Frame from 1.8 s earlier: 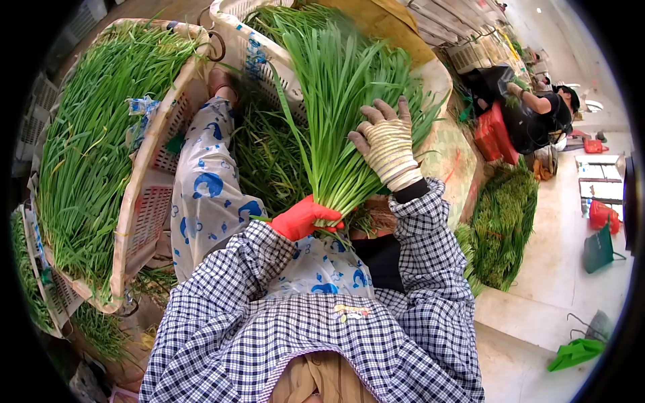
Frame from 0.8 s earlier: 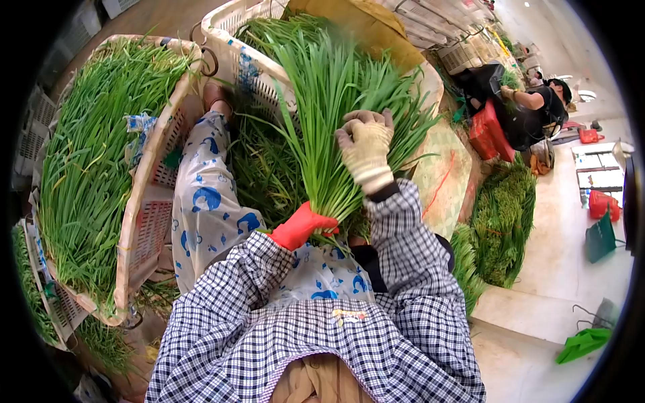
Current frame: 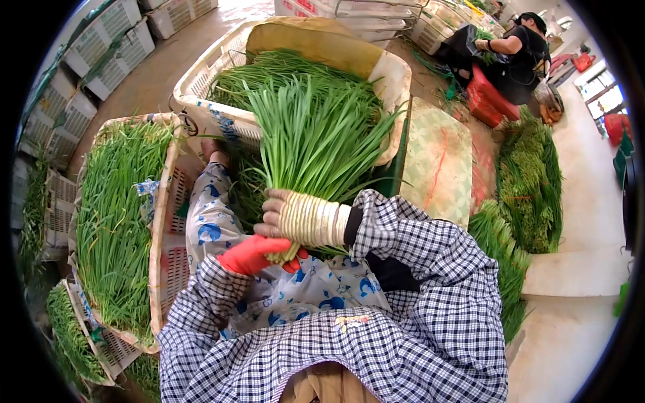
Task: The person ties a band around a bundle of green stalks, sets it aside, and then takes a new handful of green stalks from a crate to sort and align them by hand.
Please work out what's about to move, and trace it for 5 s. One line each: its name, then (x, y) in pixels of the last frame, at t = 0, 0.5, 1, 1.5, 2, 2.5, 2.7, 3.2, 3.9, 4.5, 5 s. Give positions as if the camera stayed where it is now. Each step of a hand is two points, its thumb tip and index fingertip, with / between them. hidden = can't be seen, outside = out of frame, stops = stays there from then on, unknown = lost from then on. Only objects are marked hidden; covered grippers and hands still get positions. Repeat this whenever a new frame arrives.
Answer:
bunch of trimmed green stalks: (307, 161) (389, 28) (279, 267) (283, 230) (278, 229) (465, 185) (541, 178) (450, 166) (431, 171) (440, 170) (440, 170)
single long green stalk: hidden hidden hidden hidden hidden hidden hidden hidden (295, 243) (432, 182) hidden
right hand: (282, 233)/(261, 227) outside (313, 201)/(281, 204) (304, 173)/(311, 174) (299, 186)/(319, 170) (427, 135)/(449, 90) (538, 129)/(558, 95) (444, 174)/(442, 139) (424, 181)/(436, 141) (492, 168)/(470, 156) (451, 136)/(445, 132)

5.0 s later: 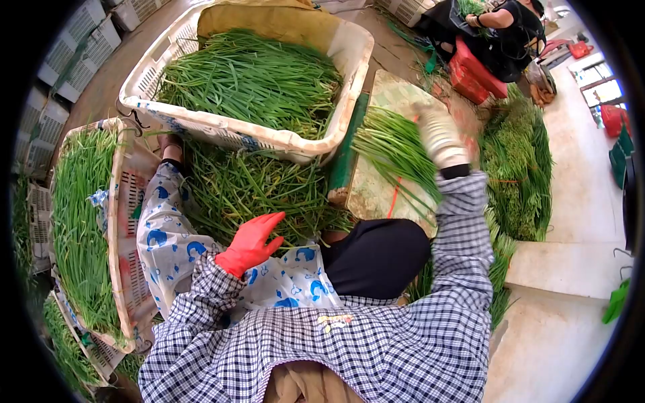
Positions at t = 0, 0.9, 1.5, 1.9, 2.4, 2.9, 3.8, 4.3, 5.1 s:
bunch of trimmed green stalks: (405, 151) (416, 146) (412, 147) (402, 145) (360, 114) stops
bunch of leafy green stalks: hidden hidden hidden hidden hidden (207, 80) (207, 58) (208, 62) (215, 43)
left hand: (280, 241)/(282, 213) (364, 99)/(377, 90) (367, 88)/(368, 86) (238, 221)/(250, 189) (173, 102)/(170, 82) (180, 102)/(179, 104) (180, 53)/(166, 57) (188, 38)/(189, 39) (225, 41)/(190, 32)
right hand: (424, 114)/(417, 110) (391, 141)/(403, 119) (403, 133)/(406, 129) (406, 137)/(405, 127) (292, 79)/(301, 38) (213, 84)/(225, 50) (229, 56)/(235, 46) (231, 71)/(230, 40) (220, 67)/(216, 43)

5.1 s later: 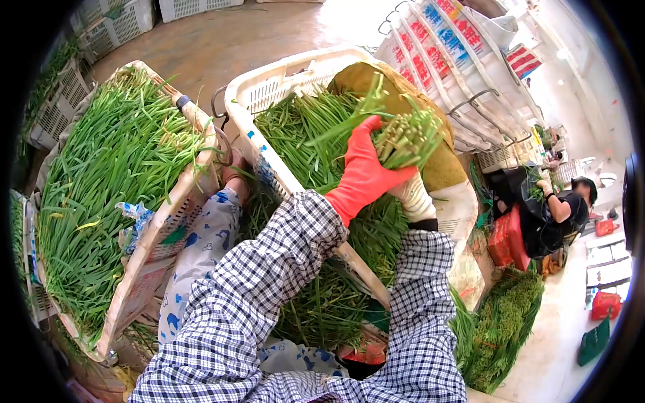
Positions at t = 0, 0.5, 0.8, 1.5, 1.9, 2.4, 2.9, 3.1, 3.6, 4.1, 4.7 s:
bunch of leafy green stalks: (395, 156) (394, 163) (383, 164) (518, 198) outside (257, 364) (277, 329) (279, 331) (345, 402) (255, 382) (247, 389)
left hand: (413, 176)/(383, 120) (409, 179)/(389, 115) (347, 85)/(347, 82) (488, 248)/(521, 164) outside (272, 370)/(274, 336) (311, 314)/(310, 286) (300, 309)/(304, 300) outside outside/(195, 393) (199, 402)/(202, 388)
right hand: (376, 181)/(387, 146) (365, 176)/(379, 148) (387, 167)/(377, 153) (492, 231)/(504, 188) outside/(423, 364) (260, 349)/(260, 329) (312, 295)/(306, 292) (306, 312)/(301, 303) outside/(307, 395) (367, 335)/(335, 314) (385, 318)/(373, 308)

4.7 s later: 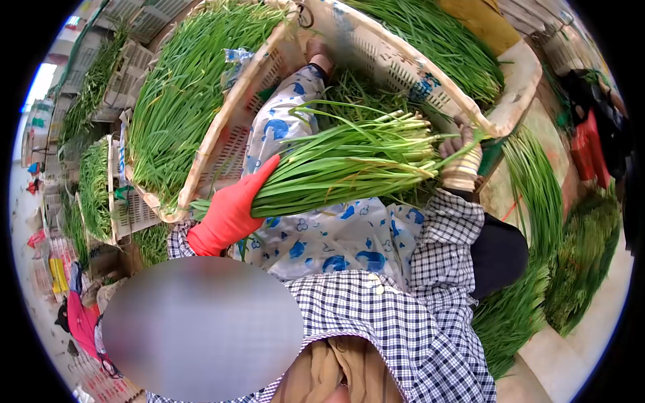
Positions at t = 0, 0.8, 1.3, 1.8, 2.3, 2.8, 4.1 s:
bunch of leafy green stalks: (328, 171) (288, 187) (317, 185) (316, 191) (324, 192) (326, 197) (323, 189)
left hand: (269, 205)/(278, 157) (245, 211)/(262, 177) (252, 208)/(274, 187) (253, 211)/(275, 193) (257, 211)/(272, 193) (260, 211)/(274, 193) (255, 213)/(272, 188)
right hand: (468, 123)/(456, 117) (327, 153)/(324, 134) (492, 111)/(465, 101) (378, 143)/(391, 111) (448, 144)/(436, 129) (369, 168)/(359, 157) (444, 82)/(426, 86)

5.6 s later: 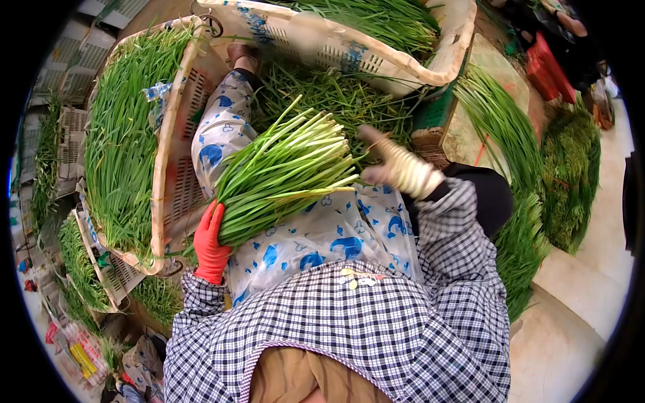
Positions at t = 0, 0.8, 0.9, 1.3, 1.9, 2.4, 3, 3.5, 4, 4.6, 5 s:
bunch of leafy green stalks: (277, 176) (276, 177) (276, 175) (276, 176) (275, 174) (270, 176) (269, 175) (267, 178) (262, 181) (270, 179) (270, 173)
right hand: (361, 167)/(364, 123) (388, 125)/(382, 126) (389, 124)/(383, 124) (338, 154)/(340, 157) (458, 100)/(447, 95) (336, 169)/(334, 170) (339, 132)/(345, 128) (567, 125)/(555, 102) (301, 179)/(301, 165) (442, 134)/(426, 110) (321, 219)/(317, 217)

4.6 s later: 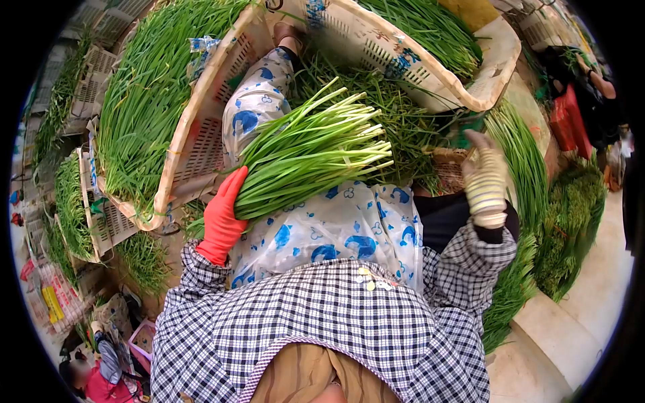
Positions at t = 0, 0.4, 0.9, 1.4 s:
right hand: (476, 157)/(468, 132) (359, 209)/(354, 206) (347, 137)/(345, 151) (354, 138)/(348, 144)

